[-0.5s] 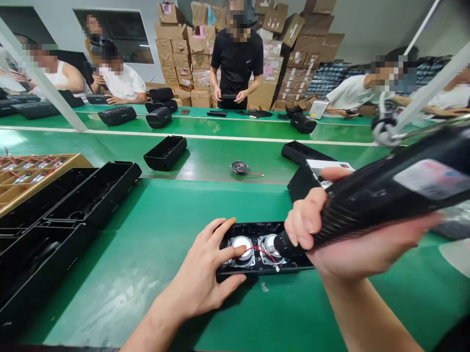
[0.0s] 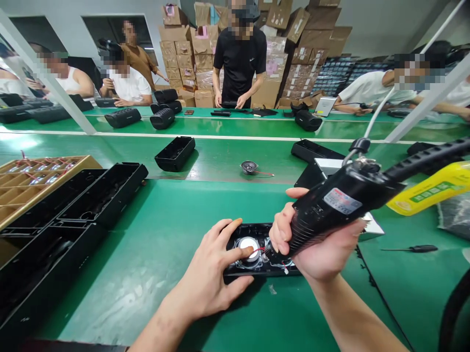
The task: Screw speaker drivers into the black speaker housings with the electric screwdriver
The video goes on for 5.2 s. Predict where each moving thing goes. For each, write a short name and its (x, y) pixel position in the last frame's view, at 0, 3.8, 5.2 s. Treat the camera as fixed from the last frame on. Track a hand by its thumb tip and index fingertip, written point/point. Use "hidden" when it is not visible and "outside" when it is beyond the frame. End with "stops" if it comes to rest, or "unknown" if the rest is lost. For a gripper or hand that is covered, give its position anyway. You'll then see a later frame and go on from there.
black electric screwdriver: (334, 207) (291, 230) (266, 245)
black speaker housing: (263, 250) (241, 256) (228, 259)
left hand: (244, 277)/(252, 256) (245, 284)/(242, 254) (249, 292)/(242, 262)
right hand: (375, 221)/(290, 195) (347, 254)/(271, 198) (283, 246)/(225, 235)

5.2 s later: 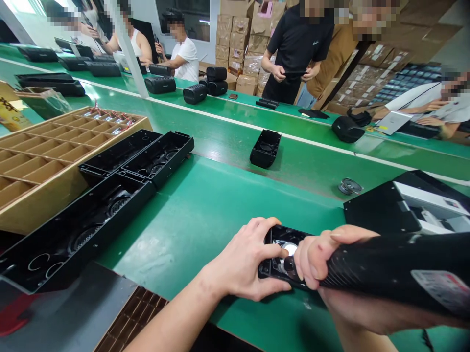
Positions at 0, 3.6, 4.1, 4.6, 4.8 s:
black electric screwdriver: (393, 269) outside stops
black speaker housing: (288, 258) (286, 145) stops
silver speaker driver with red wire: (350, 187) outside outside outside (331, 266)
right hand: (468, 288)/(339, 240) outside outside outside/(401, 309) (349, 285)/(336, 259)

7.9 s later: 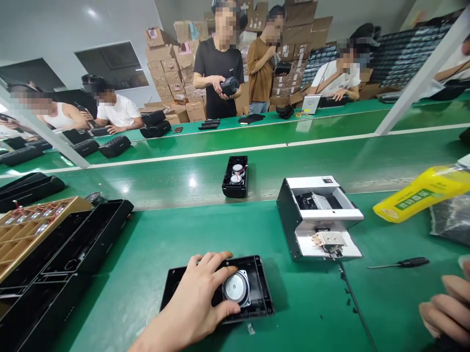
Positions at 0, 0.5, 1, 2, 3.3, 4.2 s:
black electric screwdriver: hidden hidden outside hidden (310, 250) (354, 273)
black speaker housing: (217, 290) (216, 293) (213, 290) (249, 300) (248, 297) (244, 299)
silver speaker driver with red wire: (236, 287) (236, 288) (236, 287) (266, 301) stops
left hand: (233, 305)/(238, 274) (233, 298)/(238, 278) (234, 299)/(241, 268) (254, 336)/(265, 297) (247, 327)/(265, 294) (236, 320)/(266, 291)

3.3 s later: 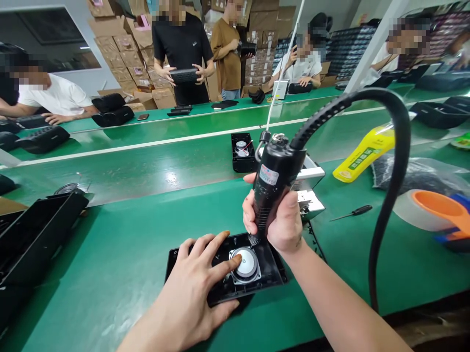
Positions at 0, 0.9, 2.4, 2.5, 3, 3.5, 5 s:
black electric screwdriver: (270, 188) (300, 188) (221, 190) (220, 192) (218, 192) (217, 202) hidden
black speaker housing: (225, 268) (221, 271) (227, 277) (226, 277) (224, 278) (222, 276) hidden
silver speaker driver with red wire: (245, 264) (243, 265) (239, 270) (238, 270) (236, 271) (236, 270) hidden
silver speaker driver with red wire: (70, 190) (70, 190) (70, 190) (70, 190) (70, 190) (70, 190) (128, 186)
left hand: (225, 296)/(241, 261) (215, 293)/(242, 258) (220, 313)/(238, 271) (219, 312)/(238, 271) (219, 314)/(238, 271) (221, 314)/(236, 272) (140, 184)/(134, 180)
right hand: (295, 191)/(246, 180) (339, 196)/(267, 179) (244, 191)/(204, 182) (240, 194)/(202, 185) (233, 196)/(201, 189) (230, 213)/(200, 205) unknown

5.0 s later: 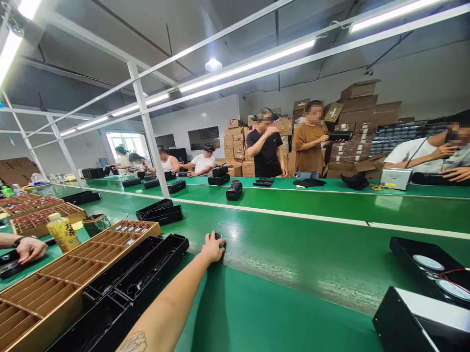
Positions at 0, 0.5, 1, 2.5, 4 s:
silver speaker driver with red wire: (219, 242) (214, 292) outside outside outside
left hand: (227, 244)/(223, 238) (219, 273)/(217, 273) outside outside outside

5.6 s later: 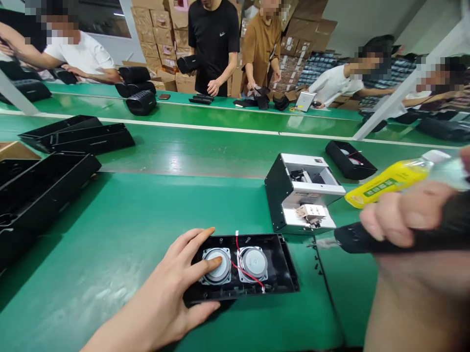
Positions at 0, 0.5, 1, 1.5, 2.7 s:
black electric screwdriver: hidden hidden (289, 175) (256, 177) (260, 177)
left hand: (208, 292)/(220, 265) (214, 299)/(220, 267) (215, 295)/(220, 267) (217, 293)/(220, 266) (216, 291)/(218, 266)

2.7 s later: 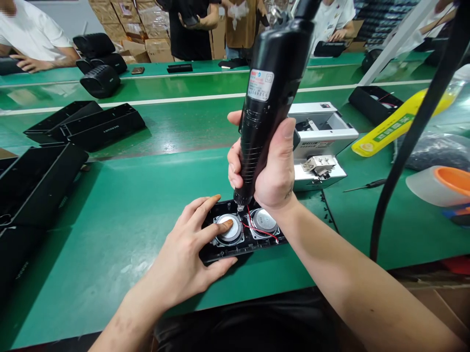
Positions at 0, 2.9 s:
black electric screwdriver: (261, 110) (360, 90)
black speaker housing: (244, 228) (258, 225)
left hand: (231, 251)/(229, 229) (244, 249)/(236, 213)

